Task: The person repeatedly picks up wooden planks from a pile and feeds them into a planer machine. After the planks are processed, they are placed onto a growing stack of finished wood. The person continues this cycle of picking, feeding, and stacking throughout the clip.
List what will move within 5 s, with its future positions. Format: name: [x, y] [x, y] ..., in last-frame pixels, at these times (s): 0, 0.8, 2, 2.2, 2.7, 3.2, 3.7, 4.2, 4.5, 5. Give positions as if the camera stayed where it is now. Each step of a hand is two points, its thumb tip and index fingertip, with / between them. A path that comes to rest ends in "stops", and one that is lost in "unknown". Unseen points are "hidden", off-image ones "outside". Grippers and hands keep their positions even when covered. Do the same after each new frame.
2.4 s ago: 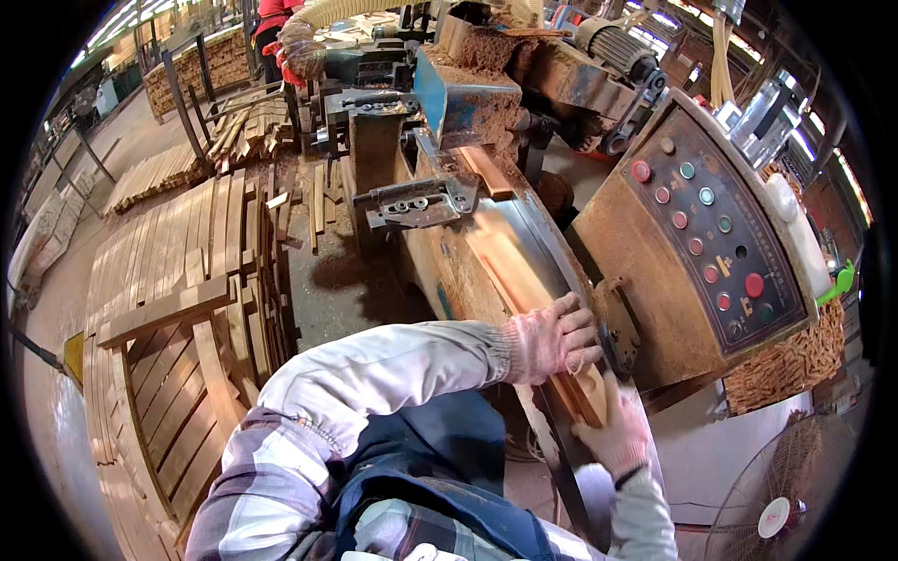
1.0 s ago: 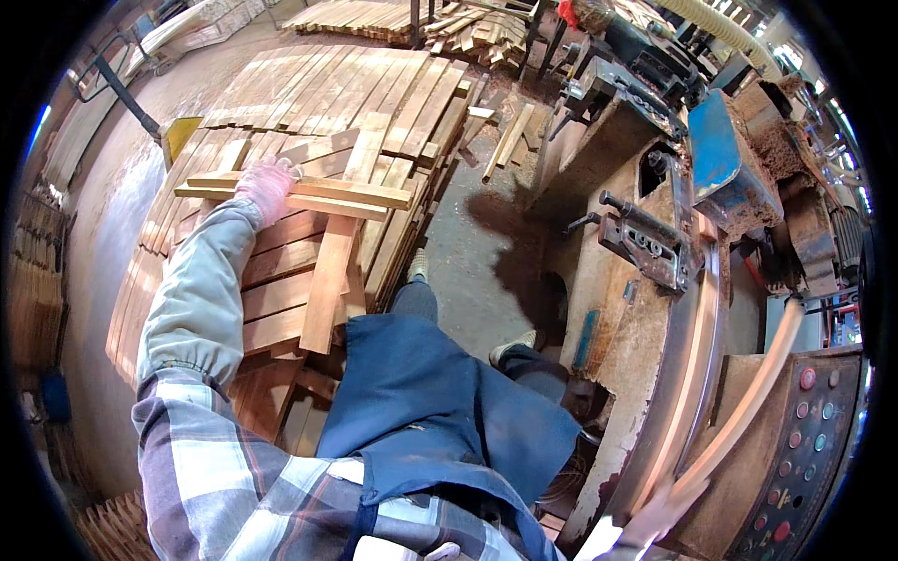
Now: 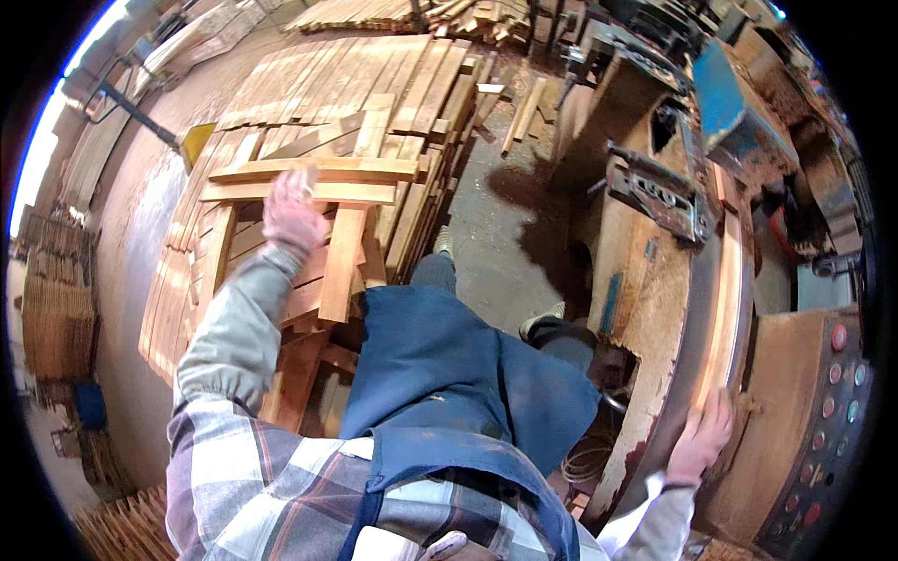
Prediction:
wooden plank: [724, 309] [707, 261] hidden hidden hidden hidden hidden hidden hidden hidden
wooden plank: [316, 170] [283, 180] [715, 355] [701, 415] [784, 230] [724, 387] [749, 254] [783, 267] [783, 267] hidden
wooden plank: [297, 194] [272, 197] [702, 360] [689, 399] [739, 260] [741, 209] hidden hidden hidden hidden
wooden plank: [354, 213] [356, 162] [228, 198] [227, 196] [241, 210] [231, 209] [373, 194] [687, 392] [735, 389] [769, 227]
wooden plank: [222, 231] [222, 231] [217, 199] [214, 195] [227, 207] [217, 207] [363, 194] [675, 393] [698, 377] [698, 377]
wooden plank: hidden hidden hidden hidden hidden hidden hidden hidden [260, 307] [285, 295]
left hand: [324, 217]/[309, 172] [377, 246]/[352, 218] [224, 261]/[200, 250] [229, 265]/[204, 246] [245, 279]/[220, 265] [235, 256]/[223, 249] [374, 212]/[364, 188] [646, 341]/[641, 268] [334, 251]/[306, 234] [240, 297]/[253, 301]
right hand: [700, 412]/[717, 391] [369, 220]/[366, 167] [654, 472]/[704, 453] [624, 514]/[675, 508] [738, 302]/[772, 301] [649, 479]/[676, 462] [709, 301]/[721, 279] [626, 510]/[683, 490] [656, 490]/[709, 487] [724, 339]/[758, 325]

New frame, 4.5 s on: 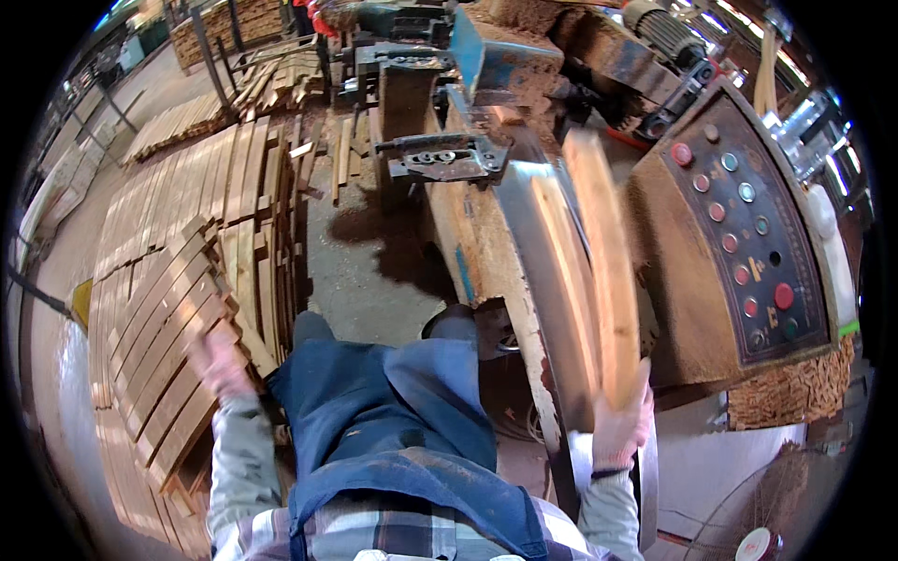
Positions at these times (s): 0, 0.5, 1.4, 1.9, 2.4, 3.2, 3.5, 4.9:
wooden plank: [608, 266] [553, 122] [577, 106] [583, 287] [535, 170] hidden hidden hidden
wooden plank: [565, 280] [565, 280] [532, 165] hidden hidden hidden hidden hidden
wooden plank: [180, 414] [200, 402] [201, 406] [201, 414] [224, 377] [638, 253] [563, 103] [497, 136]
wooden plank: hidden [207, 411] [208, 414] [207, 421] [237, 375] [568, 267] [530, 162] hidden
wooden plank: hidden [179, 392] [179, 392] [179, 392] [179, 392] [179, 392] [183, 371] [514, 260]
wooden plank: hidden hidden hidden hidden hidden hidden [188, 380] [512, 269]
left hand: [215, 341]/[189, 336] [167, 420]/[180, 421] [171, 418]/[187, 440] [170, 426]/[186, 429] [195, 365]/[205, 364] [228, 336]/[205, 317] [189, 398]/[157, 366] [492, 272]/[516, 236]
right hand: [601, 395]/[648, 358] [568, 235]/[597, 205] [576, 198]/[611, 179] [608, 402]/[626, 376] [556, 227]/[555, 203] [606, 372]/[648, 343] [565, 204]/[599, 177] [558, 399]/[590, 345]

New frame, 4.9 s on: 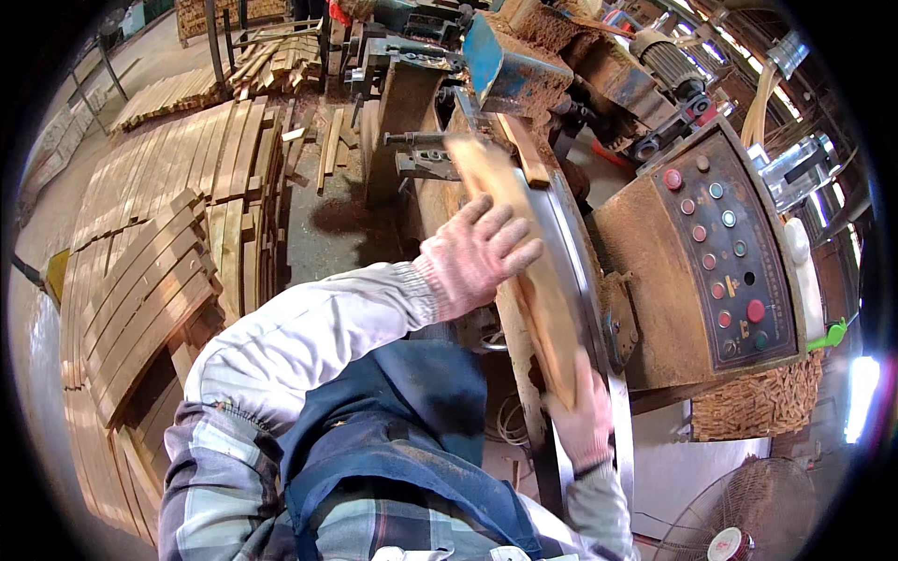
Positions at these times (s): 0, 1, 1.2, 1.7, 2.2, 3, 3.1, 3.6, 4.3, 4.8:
wooden plank: [526, 266] [560, 233] [565, 272] [543, 170] [483, 133] hidden hidden hidden hidden hidden
wooden plank: [516, 275] [526, 134] [526, 134] hidden hidden hidden hidden hidden hidden hidden
wooden plank: [152, 341] [159, 317] [160, 315] [249, 274] [560, 302] [572, 162] [565, 204] [552, 197] [528, 141] hidden
wooden plank: hidden [162, 329] [163, 327] [249, 287] [522, 303] [527, 154] [527, 154] hidden hidden hidden
wooden plank: hidden hidden hidden [131, 260] [131, 260] [157, 251] [165, 244] [117, 180] [562, 286] [610, 166]
wooden plank: hidden hidden hidden hidden hidden hidden [156, 250] [98, 194] [553, 285] [559, 205]
left hand: [501, 276]/[529, 245] [147, 361]/[132, 322] [144, 356]/[132, 323] [238, 280]/[249, 243] [458, 217]/[474, 198] [151, 260]/[142, 258] [154, 271]/[144, 263] [106, 216]/[100, 208] [544, 254]/[522, 250] [171, 345]/[152, 312]
right hand: [547, 401]/[581, 352] [558, 354]/[589, 319] [571, 383]/[576, 359] [543, 234]/[544, 211] [574, 415]/[604, 374] [558, 261]/[591, 233] [555, 325]/[587, 291] [561, 282]/[566, 259] [562, 410]/[598, 371] [575, 275]/[616, 254]

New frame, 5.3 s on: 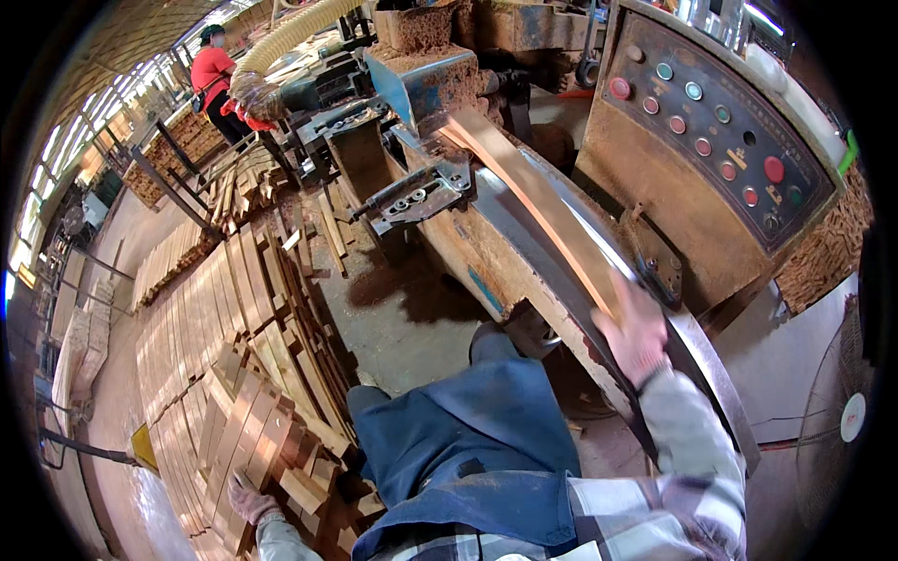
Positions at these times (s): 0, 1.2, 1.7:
wooden plank: [540, 203] [472, 145] hidden
wooden plank: [262, 456] [596, 272] [526, 108]
wooden plank: [271, 461] [588, 282] [510, 179]
left hand: [257, 493]/[231, 469] [428, 291]/[422, 244] [254, 480]/[221, 458]
right hand: [600, 316]/[617, 269] [651, 378]/[663, 324] [561, 207]/[578, 164]

